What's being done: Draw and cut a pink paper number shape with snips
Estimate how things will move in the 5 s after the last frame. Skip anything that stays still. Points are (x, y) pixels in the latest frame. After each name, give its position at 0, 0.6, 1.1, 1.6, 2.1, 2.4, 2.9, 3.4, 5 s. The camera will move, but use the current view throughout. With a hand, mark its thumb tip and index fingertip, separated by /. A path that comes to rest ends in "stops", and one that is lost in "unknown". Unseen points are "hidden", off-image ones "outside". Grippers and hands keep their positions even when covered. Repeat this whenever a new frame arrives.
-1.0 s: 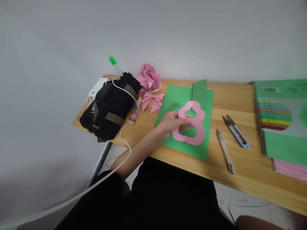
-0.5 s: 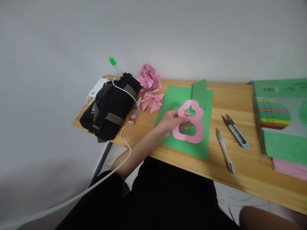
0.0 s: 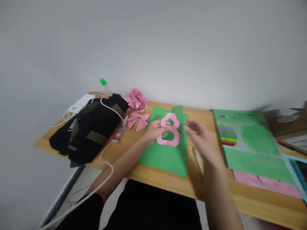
pink paper number 8 cutout: (169, 129) (169, 132) (172, 131) (175, 132) (173, 133) (175, 134) (172, 135) (173, 136) hidden
folded green paper piece: (178, 116) (178, 116) (178, 116) (178, 116) (178, 116) (178, 116) (178, 116) (178, 116) (167, 127)
left hand: (171, 123)/(170, 123) (168, 125)/(169, 129) (168, 125)/(169, 129) (170, 129)/(169, 130) (170, 131)/(170, 133) (172, 133)/(171, 134) (172, 133)/(168, 135) (170, 132)/(169, 134) (159, 132)/(159, 130)

